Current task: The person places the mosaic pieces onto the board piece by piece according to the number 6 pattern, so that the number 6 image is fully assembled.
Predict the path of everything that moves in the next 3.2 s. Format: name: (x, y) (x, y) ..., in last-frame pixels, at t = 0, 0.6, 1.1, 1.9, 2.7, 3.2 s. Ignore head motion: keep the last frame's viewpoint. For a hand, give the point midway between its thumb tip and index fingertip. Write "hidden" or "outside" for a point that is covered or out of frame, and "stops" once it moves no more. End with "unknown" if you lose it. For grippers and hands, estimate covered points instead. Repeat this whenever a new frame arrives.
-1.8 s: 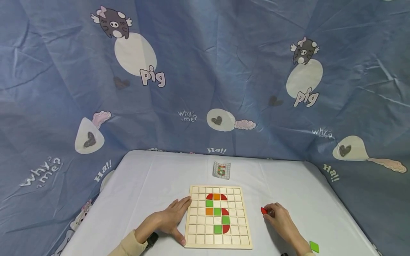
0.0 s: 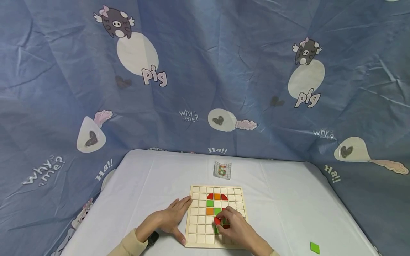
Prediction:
red quarter-circle mosaic piece: (217, 221) (209, 227) stops
right hand: (212, 222) (205, 229) (205, 229) (204, 229) (211, 222) (249, 215)

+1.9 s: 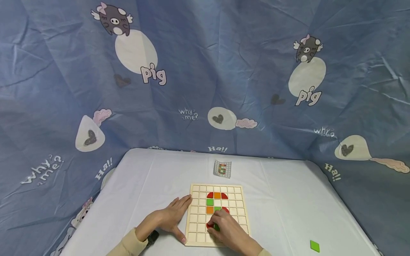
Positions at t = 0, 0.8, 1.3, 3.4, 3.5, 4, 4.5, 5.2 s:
green square mosaic piece: (315, 245) (315, 245) (315, 245) hidden (310, 241) (298, 230) (273, 214) (223, 212)
right hand: (204, 228) (211, 221) (249, 214) unknown

